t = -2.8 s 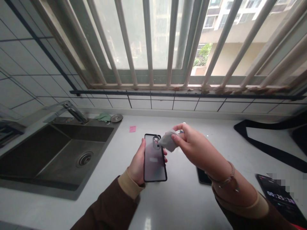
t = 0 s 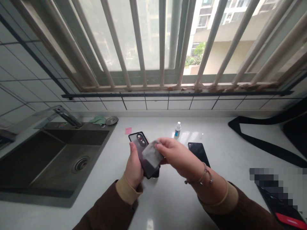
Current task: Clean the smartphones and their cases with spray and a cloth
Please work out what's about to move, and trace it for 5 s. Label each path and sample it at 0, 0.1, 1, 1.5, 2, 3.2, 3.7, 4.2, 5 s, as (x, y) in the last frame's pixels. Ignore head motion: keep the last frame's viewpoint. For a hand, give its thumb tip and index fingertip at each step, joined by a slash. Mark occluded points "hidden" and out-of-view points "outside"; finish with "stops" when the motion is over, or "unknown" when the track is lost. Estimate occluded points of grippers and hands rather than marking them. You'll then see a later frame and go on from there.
translucent black phone case: (143, 154) (144, 154) (150, 162) (154, 166) (154, 166) (137, 153) (128, 151) (119, 152) (148, 169)
gray cleaning cloth: (152, 154) (157, 144) (144, 148) (157, 139) (159, 139) (144, 149) (147, 148) (146, 157) (160, 136)
right hand: (155, 145)/(152, 150) (160, 138)/(155, 140) (149, 151)/(144, 151) (162, 138)/(154, 137) (162, 139)/(154, 139) (149, 153)/(140, 149) (149, 149)/(143, 152) (144, 153)/(142, 157) (162, 134)/(158, 133)

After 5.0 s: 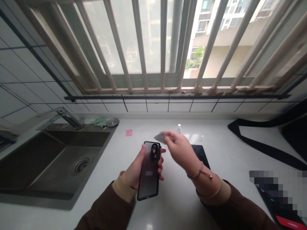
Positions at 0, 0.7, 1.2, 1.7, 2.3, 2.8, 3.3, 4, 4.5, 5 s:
translucent black phone case: (149, 171) (147, 175) (144, 162) (134, 156) (122, 148) (115, 151) (148, 156) (142, 152) (149, 158) (152, 162)
gray cleaning cloth: (161, 137) (148, 147) (140, 156) (138, 155) (148, 151) (143, 163) (145, 162) (147, 162) (160, 142) (151, 140)
left hand: (144, 144)/(163, 153) (145, 146)/(159, 165) (148, 144)/(149, 151) unknown
right hand: (163, 136)/(159, 135) (155, 149)/(145, 145) (149, 163)/(136, 167) (146, 170)/(132, 168) (144, 154)/(142, 146) (140, 162)/(141, 167) unknown

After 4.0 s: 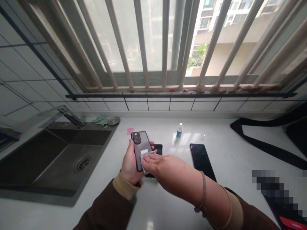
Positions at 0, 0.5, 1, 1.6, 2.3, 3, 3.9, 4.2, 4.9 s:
translucent black phone case: (142, 151) (149, 157) (153, 161) (141, 151) (143, 150) (152, 158) (154, 165) (150, 159) (151, 160)
gray cleaning cloth: (148, 160) (161, 141) (152, 139) (139, 159) (149, 149) (159, 135) (158, 135) (152, 140) (151, 139)
left hand: (134, 140)/(151, 142) (144, 141)/(159, 144) (148, 144)/(158, 141) (135, 140)/(149, 142) (137, 141)/(151, 138) (146, 141)/(158, 137) (148, 144)/(158, 139) (144, 142)/(153, 139) (146, 142)/(159, 139)
right hand: (154, 172)/(141, 164) (168, 140)/(157, 140) (158, 151)/(147, 139) (142, 177)/(132, 165) (149, 161)/(144, 149) (162, 150)/(154, 137) (159, 152)/(150, 137) (153, 162)/(143, 146) (154, 149)/(148, 140)

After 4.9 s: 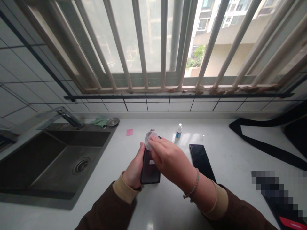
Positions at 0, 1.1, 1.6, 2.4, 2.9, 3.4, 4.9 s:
translucent black phone case: (151, 162) (149, 158) (147, 160) (146, 154) (146, 154) (146, 155) (147, 152)
gray cleaning cloth: (151, 140) (165, 141) (169, 145) (163, 142) (164, 143) (165, 145) (170, 148)
left hand: (145, 143)/(159, 140) (151, 147)/(157, 143) (148, 149)/(156, 147) (146, 146)/(153, 142) (147, 146)/(154, 142) (147, 147)/(154, 143) (146, 143)/(156, 141)
right hand: (154, 150)/(147, 141) (166, 135)/(166, 140) (168, 139)/(171, 145) (165, 139)/(169, 139) (167, 138)/(167, 138) (168, 141)/(166, 138) (172, 143)/(173, 148)

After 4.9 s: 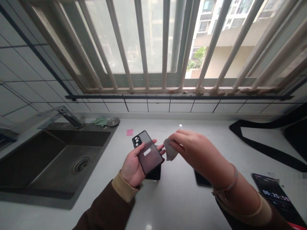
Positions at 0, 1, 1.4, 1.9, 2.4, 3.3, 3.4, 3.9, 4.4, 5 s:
translucent black phone case: (147, 152) (164, 159) (174, 161) (173, 161) (175, 170) stops
gray cleaning cloth: (170, 149) (183, 137) (185, 137) (185, 138) (162, 148) (168, 154) (167, 154) (162, 145) stops
left hand: (147, 143)/(156, 141) (165, 166)/(166, 146) (181, 164)/(183, 150) (187, 168)/(186, 153) (162, 138)/(170, 143) (169, 149)/(175, 147) (170, 149)/(176, 147) (163, 143)/(165, 140) (160, 142)/(160, 142) (160, 142)/(161, 143)
right hand: (172, 144)/(174, 148) (187, 131)/(187, 135) (190, 132)/(189, 134) (189, 133)/(189, 135) (164, 159)/(163, 162) (166, 142)/(168, 145) (166, 142)/(168, 145) (166, 144)/(165, 145) (168, 143)/(168, 145) (168, 143)/(168, 144)

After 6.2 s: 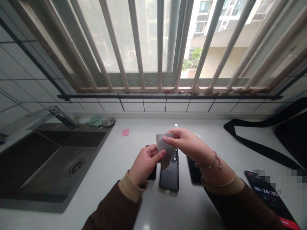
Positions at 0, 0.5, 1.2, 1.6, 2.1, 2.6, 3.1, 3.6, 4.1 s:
gray cleaning cloth: (166, 149) (166, 154) (158, 153) (163, 151) (194, 145) (195, 152) (193, 154) (193, 153) (196, 153)
left hand: (167, 151)/(170, 149) (164, 150)/(168, 150) (156, 146)/(159, 144) (160, 145)/(163, 141) (186, 166)/(184, 158) (180, 187)/(182, 181) (198, 183)/(189, 158) (198, 178)/(192, 174) (198, 183)/(195, 166)
right hand: (163, 139)/(165, 143) (164, 143)/(162, 143) (164, 158)/(159, 158) (162, 143)/(168, 152) (193, 137)/(193, 144) (195, 145)/(197, 152) (193, 147)/(193, 150) (193, 145)/(193, 147) (195, 145)/(195, 149)

